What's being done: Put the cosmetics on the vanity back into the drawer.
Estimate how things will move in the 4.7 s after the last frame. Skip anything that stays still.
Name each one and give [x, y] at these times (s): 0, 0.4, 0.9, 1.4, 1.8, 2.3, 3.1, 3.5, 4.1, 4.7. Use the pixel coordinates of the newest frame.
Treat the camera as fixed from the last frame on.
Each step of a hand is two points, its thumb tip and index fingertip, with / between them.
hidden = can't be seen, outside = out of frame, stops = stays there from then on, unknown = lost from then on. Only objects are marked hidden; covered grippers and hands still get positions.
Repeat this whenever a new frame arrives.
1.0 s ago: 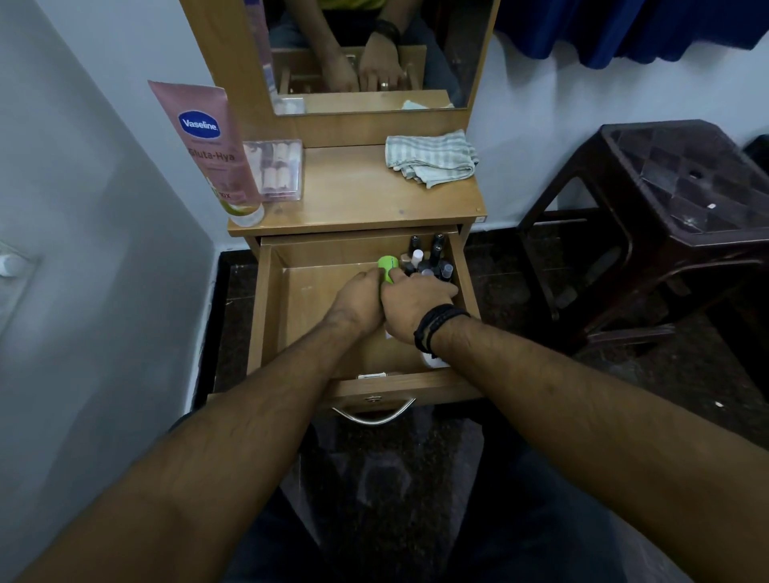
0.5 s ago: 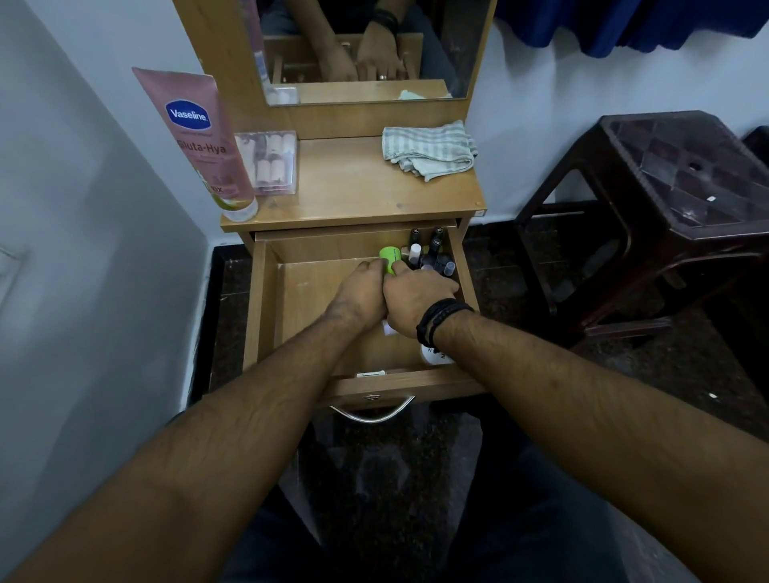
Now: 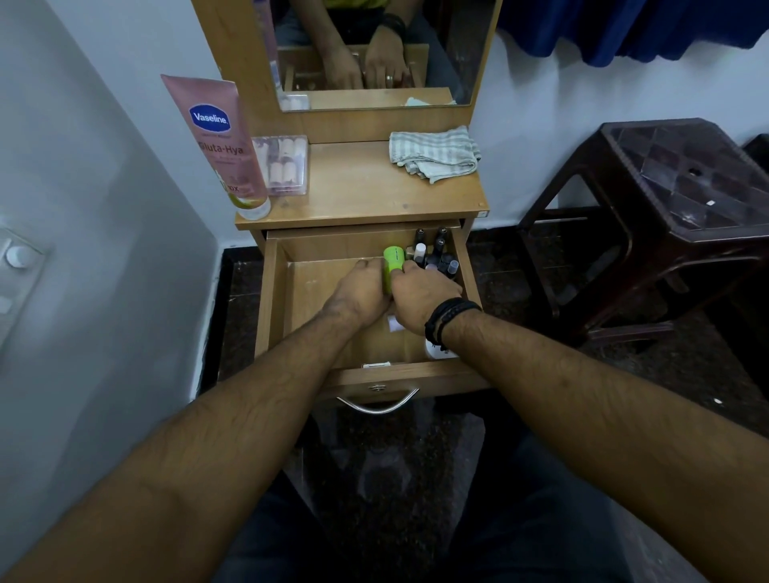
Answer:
lime green bottle: [393, 263] [386, 265] [386, 278] stops
pink Vaseline tube: [223, 148] [223, 148] [223, 148] [238, 171] [231, 173] [327, 294] [344, 348] [345, 348] [337, 351] [337, 351]
left hand: [385, 291]/[383, 272] [374, 290]/[372, 273] [320, 209]/[310, 167] [227, 166]/[221, 89] [236, 151]/[232, 115] [276, 270]/[274, 277] [312, 358]/[327, 328] [312, 358]/[317, 337] [294, 240]/[295, 226] [266, 205]/[254, 191]
right hand: [403, 302]/[403, 280] [389, 294]/[390, 285] [333, 220]/[327, 213] [257, 155]/[261, 142] [260, 196]/[277, 144] [356, 327]/[345, 291] [373, 354]/[350, 329] [370, 351]/[343, 328] [303, 235]/[304, 216] [278, 208]/[284, 165]

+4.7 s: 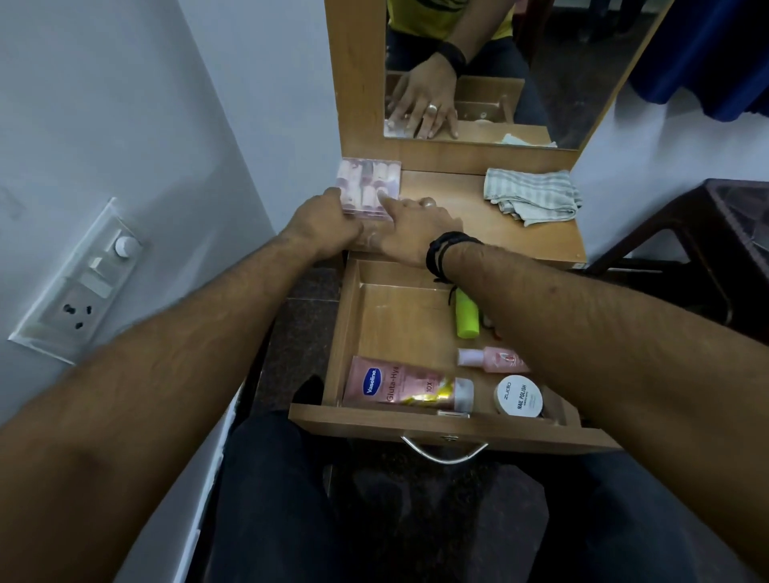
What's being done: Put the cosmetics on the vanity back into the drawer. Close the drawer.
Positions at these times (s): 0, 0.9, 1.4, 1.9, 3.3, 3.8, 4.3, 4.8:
clear box of pink cosmetics: [367, 189] [376, 296] [394, 334] [393, 319] [395, 306] [388, 291] stops
left hand: [360, 228]/[348, 212] [339, 301]/[347, 294] [380, 320]/[373, 334] [365, 362]/[364, 340] [387, 347]/[384, 326] [421, 390]/[413, 360] [452, 513]/[438, 489] [402, 531]/[424, 453]
right hand: [371, 233]/[380, 190] [406, 320]/[406, 297] [437, 342]/[422, 322] [428, 352]/[425, 329] [420, 342]/[424, 321] [435, 386]/[435, 366] [461, 499]/[459, 472] [461, 518]/[470, 452]

